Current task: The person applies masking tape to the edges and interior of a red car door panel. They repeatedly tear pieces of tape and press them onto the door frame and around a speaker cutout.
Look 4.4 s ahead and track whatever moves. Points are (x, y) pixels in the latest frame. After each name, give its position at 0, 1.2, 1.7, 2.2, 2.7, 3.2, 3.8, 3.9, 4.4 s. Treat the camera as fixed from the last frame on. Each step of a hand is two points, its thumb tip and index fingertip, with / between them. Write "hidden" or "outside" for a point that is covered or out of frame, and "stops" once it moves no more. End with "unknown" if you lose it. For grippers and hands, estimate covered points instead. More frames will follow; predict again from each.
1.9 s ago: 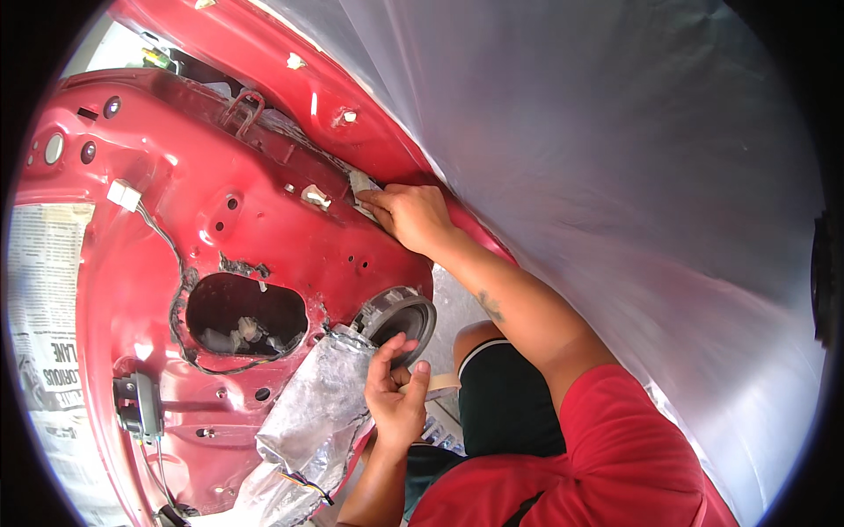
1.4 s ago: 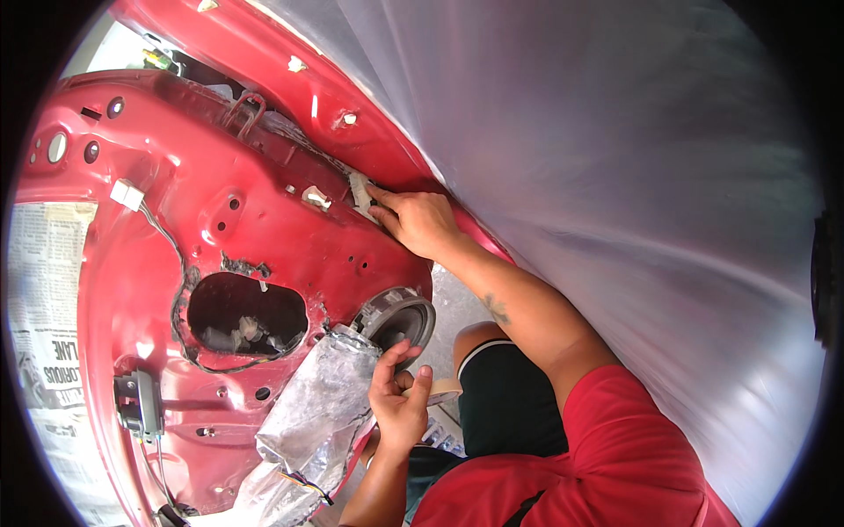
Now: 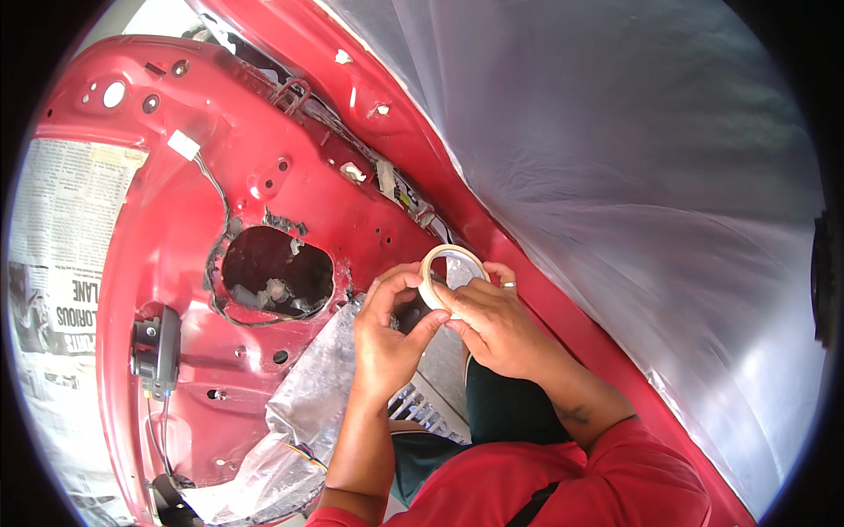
masking tape roll: (454, 278) (456, 284) (475, 304) (464, 271) (440, 335) (450, 329) (449, 348) stops
piece of masking tape: hidden hidden (424, 309) (372, 307) (413, 269) (431, 236) (394, 185) stops
left hand: (447, 312)/(425, 284) (427, 298)/(422, 290) (434, 325)/(424, 315) (360, 336)/(351, 342) (408, 307)/(396, 292) (423, 302)/(407, 274) (425, 323)/(401, 292) (424, 323)/(401, 292) (431, 325)/(406, 294)
right hand: (455, 321)/(432, 282) (456, 327)/(434, 290) (465, 315)/(455, 273) (465, 253)/(465, 234) (426, 280)/(421, 261) (426, 242)/(421, 239) (395, 198)/(398, 193) (395, 197)/(398, 191) (403, 196)/(408, 188)

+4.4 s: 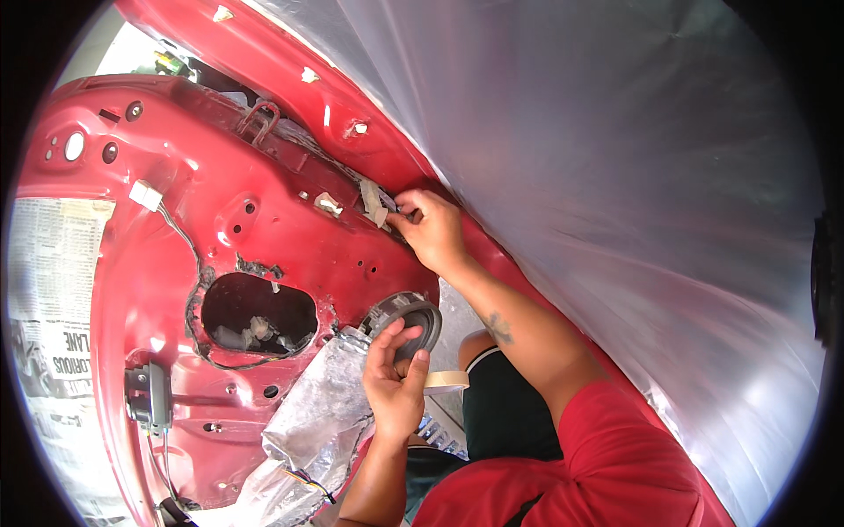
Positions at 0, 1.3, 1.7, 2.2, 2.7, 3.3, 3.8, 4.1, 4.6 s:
masking tape roll: (444, 381) (442, 393) (452, 399) (448, 393) (441, 288) (462, 322) (468, 346) (482, 342) (483, 307)
left hand: (422, 354)/(397, 322) (426, 366)/(403, 337) (436, 371)/(415, 342) (419, 358)/(404, 334) (406, 315)/(387, 293) (459, 360)/(429, 332) (434, 358)/(433, 349) (437, 366)/(429, 365) (399, 375)/(389, 378)
right hand: (391, 214)/(396, 206) (382, 208)/(383, 189) (382, 216)/(380, 195) (405, 233)/(407, 218) (452, 336)/(450, 313) (465, 366)/(457, 346) (474, 387)/(461, 366) (473, 352)/(465, 314) (467, 297)/(466, 276)

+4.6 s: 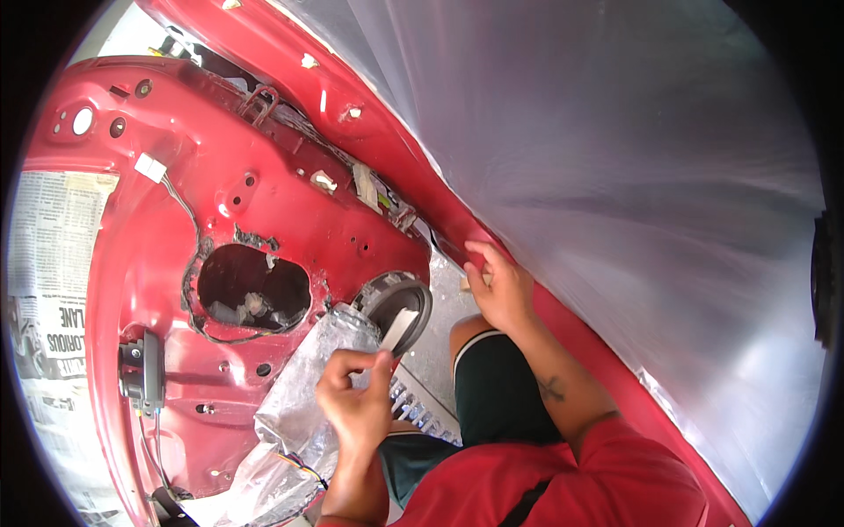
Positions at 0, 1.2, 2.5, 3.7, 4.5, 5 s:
masking tape roll: (472, 282) (441, 358) (439, 367) (442, 376) (430, 275) (435, 284)
piece of masking tape: (397, 331) (385, 190) (370, 185) (365, 180) stops
left hand: (390, 348)/(380, 351) (422, 326)/(396, 291) (422, 338)/(396, 305) (424, 348)/(402, 314) (377, 280)/(366, 266) (431, 320)/(406, 288)
right hand: (456, 272)/(455, 252) (384, 196)/(383, 190) (382, 196)/(379, 183) (378, 199)/(372, 183) (452, 308)/(439, 295) (441, 325)/(430, 302)

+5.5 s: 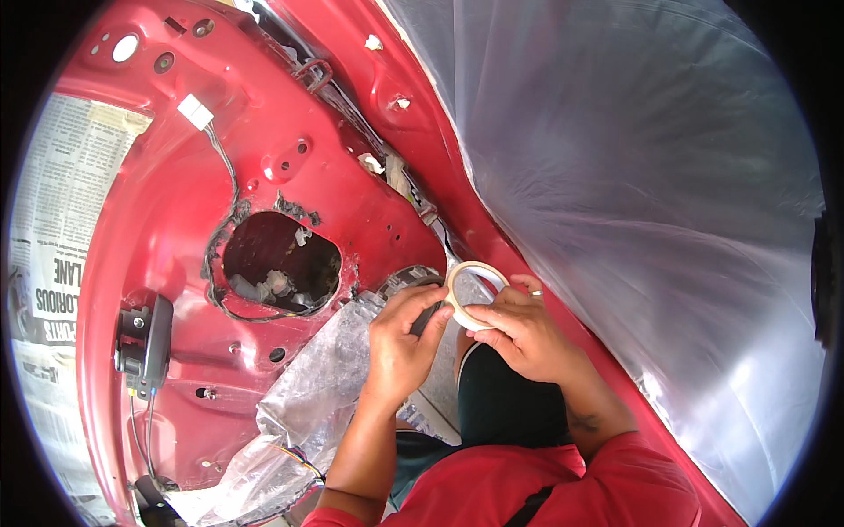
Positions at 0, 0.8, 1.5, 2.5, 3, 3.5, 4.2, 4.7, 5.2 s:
masking tape roll: (477, 295) (498, 313) (442, 352) (442, 386) (444, 386) (441, 389) (440, 391) stops
piece of masking tape: hidden (464, 325) (420, 271) (389, 172) (386, 170) (390, 168) (390, 175) (387, 171) (394, 165)
left hand: (450, 312)/(443, 299) (444, 338)/(434, 341) (413, 320)/(400, 297) (418, 358)/(391, 319) (422, 357)/(396, 317) (419, 361)/(396, 324) (418, 361)/(398, 324) (420, 362)/(401, 323) (423, 364)/(406, 326)
right hand: (481, 334)/(468, 310) (483, 295)/(473, 271) (442, 282)/(436, 268) (398, 175)/(396, 170) (398, 174)/(395, 170) (401, 175)/(400, 169) (401, 178)/(391, 153) (407, 178)/(386, 157) (409, 186)/(388, 177)

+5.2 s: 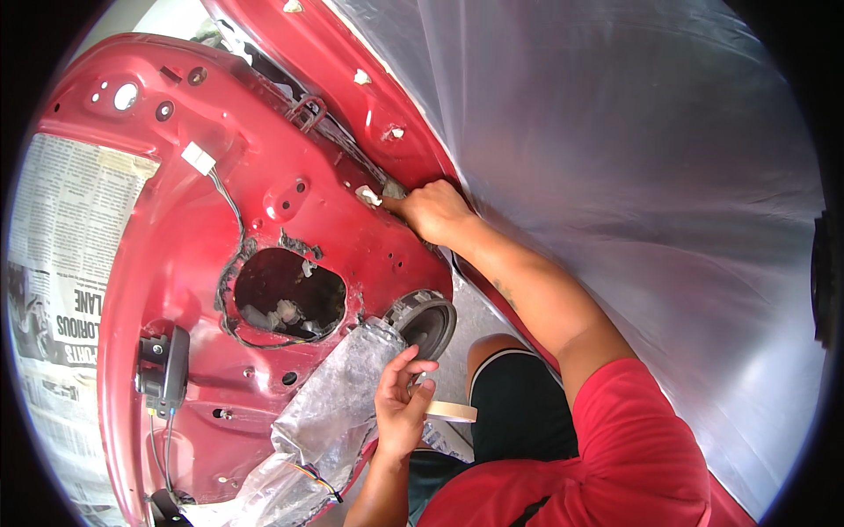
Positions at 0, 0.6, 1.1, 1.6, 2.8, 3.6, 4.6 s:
masking tape roll: (451, 412) (447, 417) (443, 427) (463, 429) outside hidden outside
red car door: (212, 252) (212, 252) (212, 252) (212, 252) (212, 252) (212, 252) (186, 419)
left hand: (430, 383)/(413, 347) (428, 391)/(412, 355) (409, 391)/(416, 363) (435, 390)/(442, 363) outside unknown
right hand: (409, 210)/(389, 203) (408, 209)/(382, 188) (464, 291)/(462, 295) (424, 218)/(411, 211) (436, 363)/(439, 360) (320, 480)/(330, 480) (221, 351)/(234, 359)

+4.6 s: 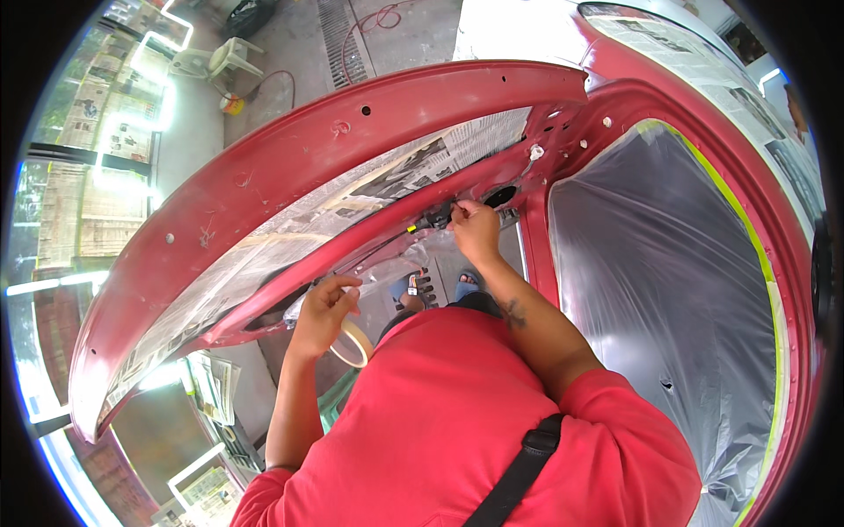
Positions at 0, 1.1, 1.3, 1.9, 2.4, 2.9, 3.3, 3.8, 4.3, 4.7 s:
masking tape roll: (348, 343) (376, 407) (382, 417) (373, 412) (363, 416) (359, 420) (356, 435) (354, 442) (358, 438) (355, 432)
red car door: (376, 227) (343, 248) (344, 246) (341, 244) (347, 240) (349, 226) (347, 220) (351, 210) (352, 205) (346, 216)
left hand: (356, 293)/(358, 286) (372, 376)/(369, 378) (378, 390)/(376, 394) (366, 385)/(365, 390) (352, 391)/(353, 393) (348, 398)/(349, 402) (341, 415)/(344, 417) (340, 423)/(343, 425) (343, 420)/(345, 421) (339, 413)/(341, 414)
right hand: (452, 206)/(452, 210) (459, 201)/(465, 200) (462, 202)/(461, 207) (459, 200)/(453, 206) (469, 202)/(467, 198) (470, 189)/(468, 184) (480, 183)/(476, 180) (483, 178)/(481, 178) (485, 178)/(486, 175) (483, 182)/(484, 185)

